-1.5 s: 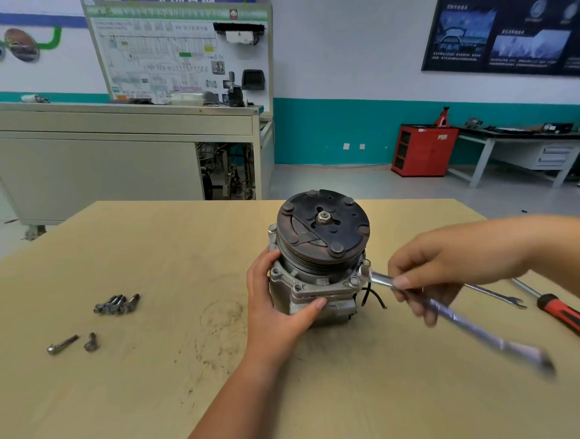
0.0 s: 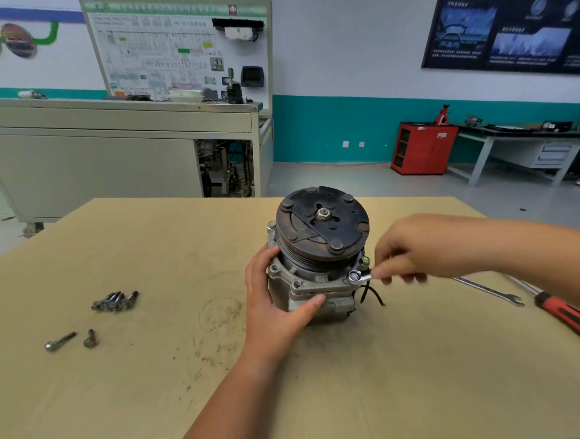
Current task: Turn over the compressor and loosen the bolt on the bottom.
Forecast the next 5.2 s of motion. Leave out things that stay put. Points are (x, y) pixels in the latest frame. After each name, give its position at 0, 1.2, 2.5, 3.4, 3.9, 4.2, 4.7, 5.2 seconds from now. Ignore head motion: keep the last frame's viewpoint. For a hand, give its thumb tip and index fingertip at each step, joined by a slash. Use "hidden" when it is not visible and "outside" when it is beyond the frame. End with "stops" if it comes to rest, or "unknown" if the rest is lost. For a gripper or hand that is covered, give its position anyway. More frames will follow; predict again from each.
long chrome offset ring wrench: (430, 262) (464, 314) (431, 281) (459, 326) (444, 358) (423, 357) (409, 227) (354, 367)
right hand: (361, 275)/(380, 287) (358, 275)/(376, 293) (378, 314)/(381, 318) (353, 280)/(377, 306) (379, 294)/(390, 321) (356, 277)/(364, 305) (366, 259)/(376, 266) (374, 316)/(358, 327)

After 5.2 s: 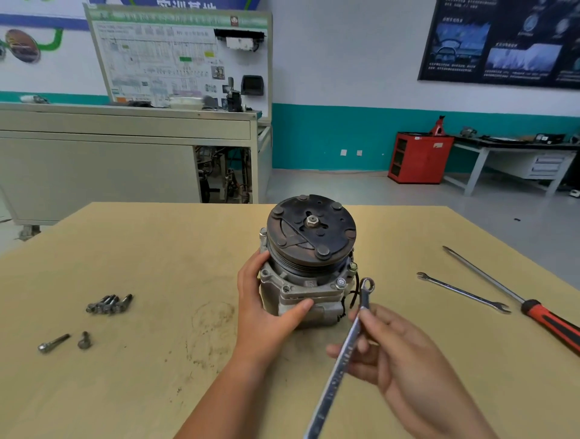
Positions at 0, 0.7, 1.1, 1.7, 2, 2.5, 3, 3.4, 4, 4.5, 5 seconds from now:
long chrome offset ring wrench: (339, 369) (364, 361) (412, 251) (382, 356) (439, 349) (407, 357) (420, 261) (388, 357) (454, 339) (406, 247) (388, 360)
right hand: (360, 319)/(345, 330) (336, 293)/(345, 321) (358, 277)/(380, 285) (345, 285)/(349, 311) (349, 287)/(365, 313) (353, 292)/(362, 316) (365, 277)/(381, 285) (343, 293)/(351, 316) (363, 277)/(382, 299) (345, 277)/(367, 281) (353, 302)/(366, 325)

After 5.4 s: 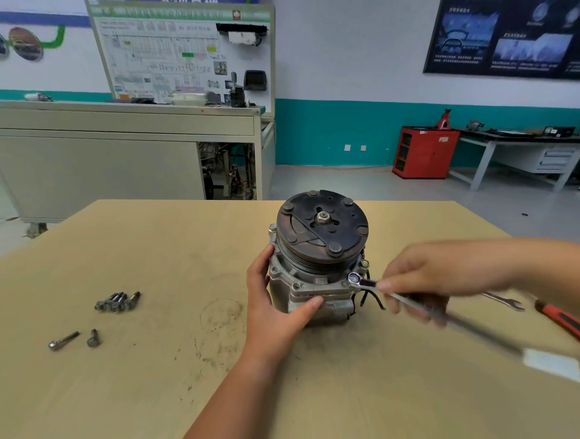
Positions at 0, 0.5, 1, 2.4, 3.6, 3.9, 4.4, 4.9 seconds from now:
long chrome offset ring wrench: (462, 324) (395, 350) (458, 340) (395, 350) (397, 354) (428, 247) (409, 360) (408, 232)
right hand: (365, 284)/(388, 308) (372, 303)/(377, 324) (369, 285)/(382, 306) (366, 297)/(373, 318) (352, 289)/(361, 312) (369, 269)/(391, 277) (360, 289)/(375, 319) (360, 269)/(382, 267)

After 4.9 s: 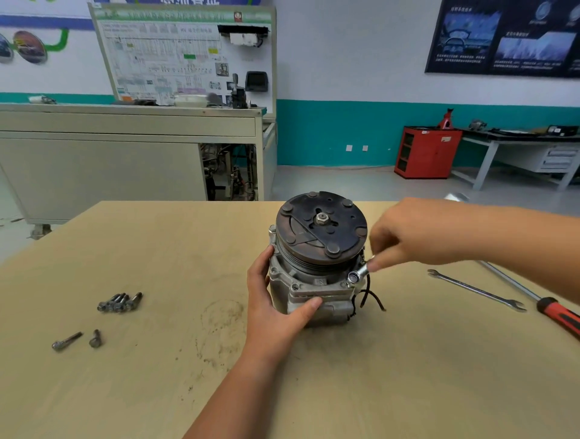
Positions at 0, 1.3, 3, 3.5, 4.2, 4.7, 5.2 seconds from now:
long chrome offset ring wrench: (408, 234) (418, 355) (342, 359) (335, 360) (405, 360) (405, 233) (417, 357)
right hand: (360, 270)/(383, 268) (354, 284)/(373, 315) (306, 367)/(311, 350) (297, 345)/(290, 300) (404, 344)/(362, 355) (389, 200)/(403, 235) (370, 354)/(372, 319)

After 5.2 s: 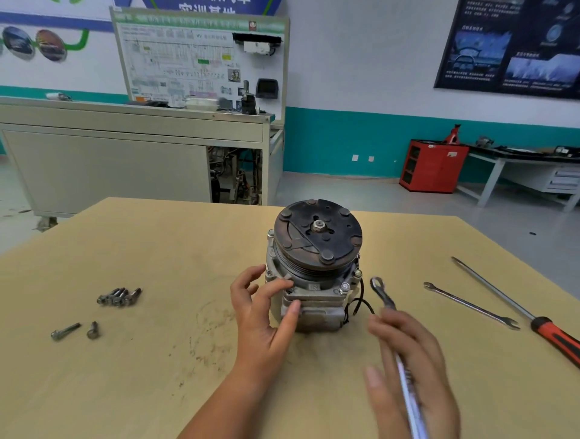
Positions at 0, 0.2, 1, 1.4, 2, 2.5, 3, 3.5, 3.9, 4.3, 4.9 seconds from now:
long chrome offset ring wrench: (401, 364) (359, 366) (456, 277) (372, 370) (398, 359) (438, 265) (360, 362) (439, 280) (457, 298) (371, 365) (439, 274)
left hand: (297, 299)/(294, 279) (295, 299)/(293, 281) (293, 298)/(293, 278) (294, 299)/(292, 276) (308, 307)/(292, 278) (308, 305)/(291, 277) (309, 307)/(294, 277) (316, 313)/(292, 278) stops
right hand: (356, 359)/(360, 325) (319, 362)/(311, 338) (470, 250)/(464, 284) (339, 357)/(350, 384) (372, 342)/(379, 385) (442, 228)/(437, 259) (318, 359)/(347, 388) (422, 243)/(432, 275) (458, 266)/(434, 277) (334, 375)/(341, 383) (437, 245)/(429, 268)

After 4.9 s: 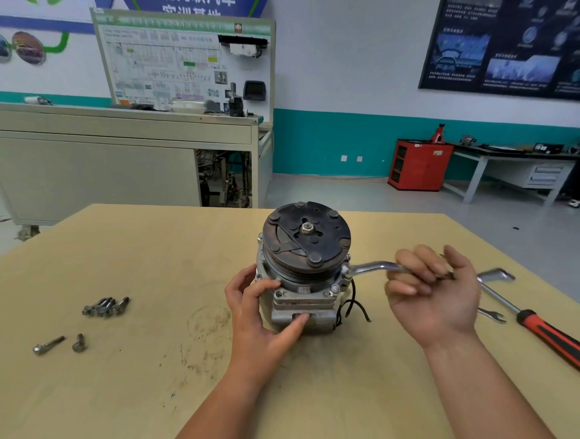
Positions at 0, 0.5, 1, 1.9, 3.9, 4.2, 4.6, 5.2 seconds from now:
long chrome offset ring wrench: (428, 272) (395, 321) hidden hidden (382, 319) (393, 321) (439, 360) (386, 353)
short steel hex bolt: (334, 289) (334, 289) (334, 289) (335, 289) (103, 335) stops
left hand: (306, 315)/(281, 281) (424, 390)/(423, 349) (354, 345)/(322, 291) (355, 323)/(334, 291) (369, 369)/(379, 346) (420, 357)/(407, 338) (419, 413)/(444, 361) (347, 294)/(262, 242)
right hand: (425, 244)/(418, 268) (383, 317)/(388, 319) (329, 307)/(339, 292) (334, 300)/(340, 286) (371, 296)/(379, 284) (389, 306)/(379, 298) (392, 350)/(405, 344) (342, 344)/(340, 288)

